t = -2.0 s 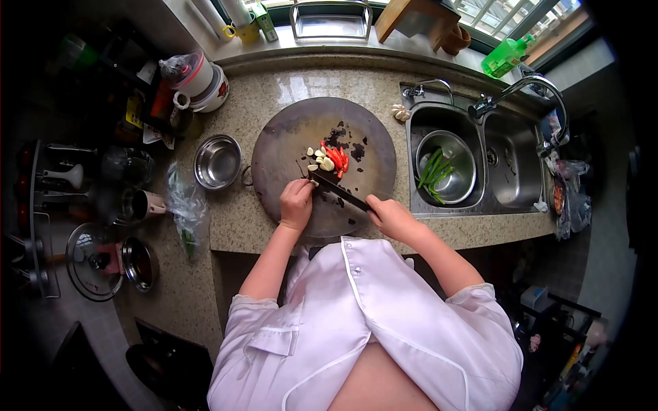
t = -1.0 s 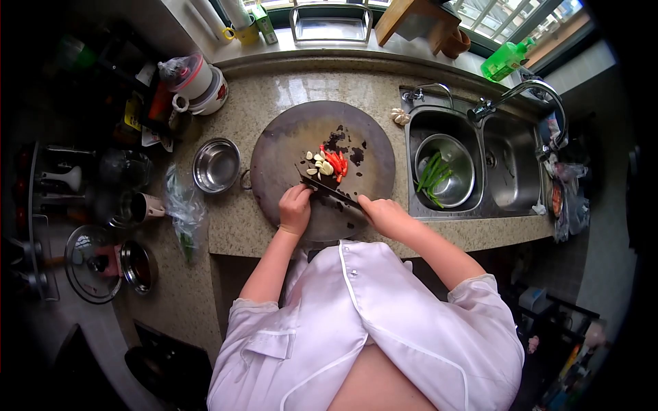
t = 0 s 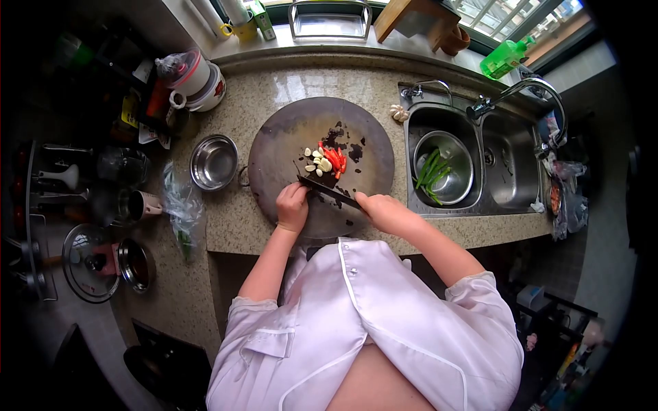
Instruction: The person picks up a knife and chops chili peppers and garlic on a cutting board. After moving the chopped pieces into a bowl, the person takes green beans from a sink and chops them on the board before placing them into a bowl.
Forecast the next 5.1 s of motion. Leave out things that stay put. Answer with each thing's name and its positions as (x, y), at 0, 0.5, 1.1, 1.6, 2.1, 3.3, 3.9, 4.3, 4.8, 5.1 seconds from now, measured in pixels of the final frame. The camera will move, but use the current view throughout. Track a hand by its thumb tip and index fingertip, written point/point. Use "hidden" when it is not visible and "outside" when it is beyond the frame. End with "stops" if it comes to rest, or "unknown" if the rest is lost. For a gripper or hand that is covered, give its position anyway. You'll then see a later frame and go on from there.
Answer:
black cleaver: (329, 191) (350, 174) (362, 182) (358, 183) (355, 185) (363, 181) (359, 178) (341, 181) (253, 176) (285, 160)
chopped red chili peppers: (334, 160) (334, 160) (334, 160) (334, 160) (334, 160) (334, 160) (336, 158) (321, 145) (225, 147) (212, 164)
peeled garlic cloves: (317, 161) (317, 161) (316, 157) (276, 176) stops
left hand: (302, 193)/(307, 188) (310, 185)/(308, 180) (327, 180)/(324, 172) (296, 189)/(291, 178) (302, 189)/(294, 179) (286, 176)/(283, 175) (335, 154)/(317, 138) (330, 148)/(316, 134) (220, 142)/(217, 140) (198, 153)/(200, 148)
right hand: (366, 211)/(365, 205) (370, 203)/(373, 198) (380, 210)/(384, 205) (377, 211)/(381, 207) (375, 213)/(379, 207) (379, 210)/(382, 202) (366, 203)/(363, 196) (342, 198)/(336, 186) (267, 200)/(262, 187) (300, 191)/(298, 182)

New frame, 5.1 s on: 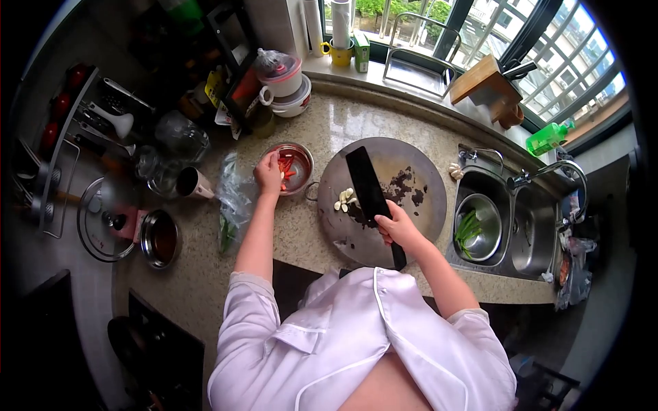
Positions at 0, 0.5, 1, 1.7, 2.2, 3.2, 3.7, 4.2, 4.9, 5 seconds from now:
black cleaver: (368, 187) (430, 225) (493, 249) (517, 267) (521, 246) (455, 230) stops
peeled garlic cloves: (344, 199) (344, 199) (344, 199) (344, 199) (344, 199) (348, 197) (380, 169) (383, 165) stops
bunch of long green peppers: (467, 229) (467, 229) (467, 229) (470, 232) (481, 229) (389, 209) (389, 209) (389, 209) (392, 190) (398, 191)
long green pepper: hidden hidden hidden hidden hidden (392, 220) (392, 220) (392, 220) (391, 199) (393, 200)
left hand: (274, 154)/(277, 150) (308, 149)/(308, 136) (455, 204)/(462, 195) (470, 243)/(466, 236) (480, 245)/(480, 234) (352, 207)/(346, 181) (380, 172)/(378, 164) (385, 175)/(378, 179) (388, 201)/(401, 183) (394, 201)/(404, 189)
right hand: (375, 218)/(374, 209) (421, 249)/(423, 243) (480, 264)/(483, 263) (509, 284)/(509, 281) (514, 264)/(515, 261) (446, 256)/(449, 250) (445, 257)/(448, 246) (450, 258)/(452, 250) stops

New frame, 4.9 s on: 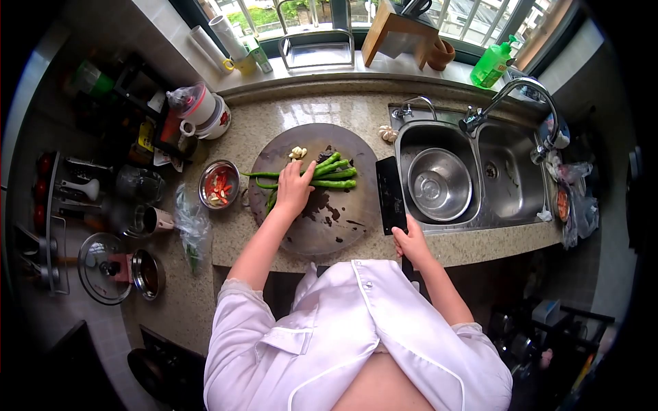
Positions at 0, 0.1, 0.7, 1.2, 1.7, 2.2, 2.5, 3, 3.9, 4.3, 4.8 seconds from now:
black cleaver: (392, 197) (393, 198) (391, 197) (379, 199) (361, 213) (351, 210) (316, 207) (347, 210) (337, 209) (314, 203) (326, 210)
long green pepper: (314, 184) (315, 184) (299, 192) (304, 208) (307, 209) (307, 210) (300, 213) (304, 210) (302, 210) (291, 214) (294, 215)
left hand: (310, 187)/(315, 166) (314, 185)/(318, 170) (322, 195)/(333, 187) (326, 214)/(331, 202) (336, 222)/(341, 213) (335, 223)/(340, 214) (334, 225)/(339, 218) (332, 219)/(336, 212) (326, 219)/(328, 213) (321, 219)/(324, 213) (318, 217)/(317, 213)
right hand: (392, 229)/(393, 221) (394, 229)/(396, 222) (391, 229)/(394, 214) (391, 227)/(393, 219) (397, 224)/(399, 219) (394, 217)/(389, 211) (359, 217)/(354, 209) (392, 221)/(386, 214) (379, 226)/(375, 218) (350, 219)/(341, 209) (370, 226)/(363, 218)

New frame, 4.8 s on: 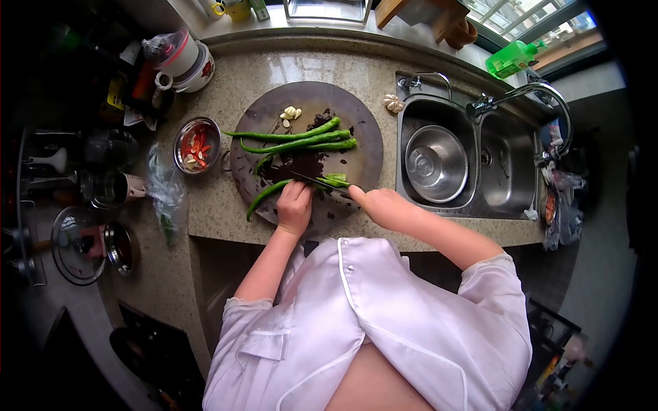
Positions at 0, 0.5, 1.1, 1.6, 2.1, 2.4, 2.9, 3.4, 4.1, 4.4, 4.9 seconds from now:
black cleaver: (321, 184) (310, 180) (300, 181) (330, 187) (323, 188) (298, 180) (305, 182) (313, 181) (292, 184) (303, 189) (315, 195)
long green pepper: (283, 185) (272, 190) (272, 191) (273, 194) (274, 193) (271, 195) (272, 194) (260, 200) (264, 201) (269, 203) (267, 207)
left hand: (311, 191)/(311, 186) (299, 194)/(302, 187) (299, 195)/(301, 191) (301, 191)/(305, 183) (300, 193)/(303, 188) (298, 195)/(302, 188) (299, 195)/(303, 189) (288, 194)/(291, 186) (290, 199)/(294, 193) (298, 202)/(301, 199) (294, 202)/(298, 198)
right hand: (369, 207)/(362, 197) (357, 204)/(351, 194) (341, 205)/(335, 194) (369, 213)/(364, 204) (369, 214)/(363, 204) (341, 205)/(334, 195) (354, 208)/(347, 199) (353, 208)/(348, 198) (335, 206)/(329, 197) (346, 214)/(341, 204) (354, 220)/(349, 210)

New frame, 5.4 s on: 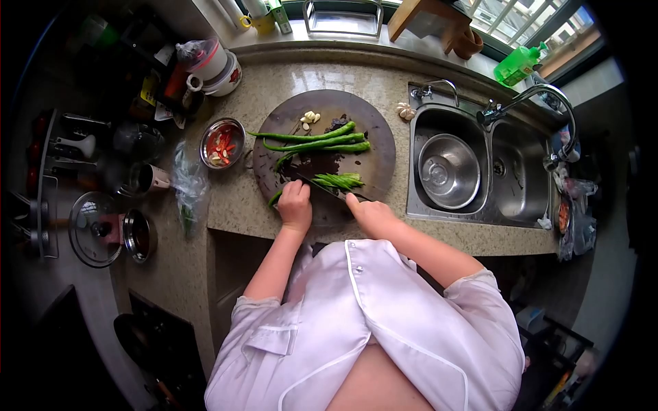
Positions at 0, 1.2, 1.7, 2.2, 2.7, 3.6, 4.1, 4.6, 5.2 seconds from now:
black cleaver: (320, 186) (326, 181) (331, 190) (308, 177) (311, 182) (319, 191) (293, 184) (309, 190) (301, 182)
long green pepper: (280, 195) (288, 186) (281, 193) (282, 192) (282, 190) (301, 190) (331, 180) stops
right hand: (358, 213)/(353, 201) (362, 209)/(358, 198) (370, 216)/(366, 205) (345, 202)/(341, 192) (351, 205)/(345, 196) (359, 211)/(354, 203) (327, 202)/(323, 195) (351, 212)/(346, 204) (338, 203)/(335, 194)

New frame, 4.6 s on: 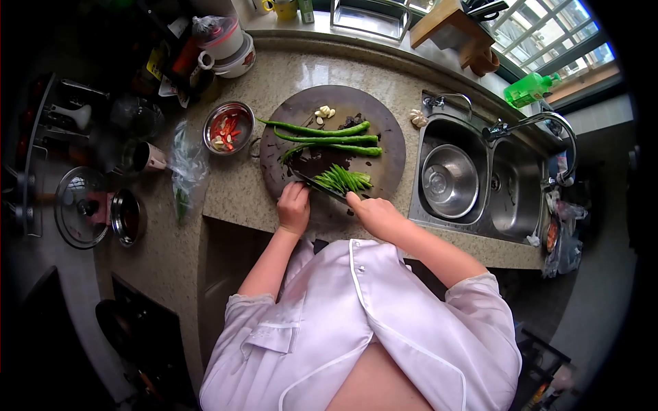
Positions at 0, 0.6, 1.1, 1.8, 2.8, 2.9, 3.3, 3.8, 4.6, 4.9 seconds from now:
black cleaver: (321, 187) (311, 177) (320, 186) (294, 171) (363, 199) (360, 200) (319, 180) (322, 143) (408, 181) (398, 178)
long green pepper: (341, 181) (341, 181) (341, 181) (341, 181) (346, 174) (342, 174) (291, 152) (224, 129) stops
long green pepper: (330, 146) (330, 146) (330, 146) (330, 146) (330, 146) (330, 146) (330, 146) (330, 146) (333, 153) (320, 174)
left hand: (304, 194)/(307, 188) (313, 199)/(318, 192) (304, 196)/(308, 189) (304, 196)/(307, 189) (359, 176)/(341, 155) (354, 174)/(337, 155) (302, 148)/(284, 132) (211, 124)/(212, 121) (350, 155)/(351, 154) (332, 179)/(339, 173)
right hand: (361, 213)/(357, 204) (347, 202)/(346, 193) (358, 211)/(358, 201) (331, 196)/(326, 186) (364, 217)/(364, 207) (359, 217)/(359, 204) (322, 198)/(323, 183) (337, 178)/(339, 166) (404, 212)/(413, 198) (401, 212)/(409, 197)

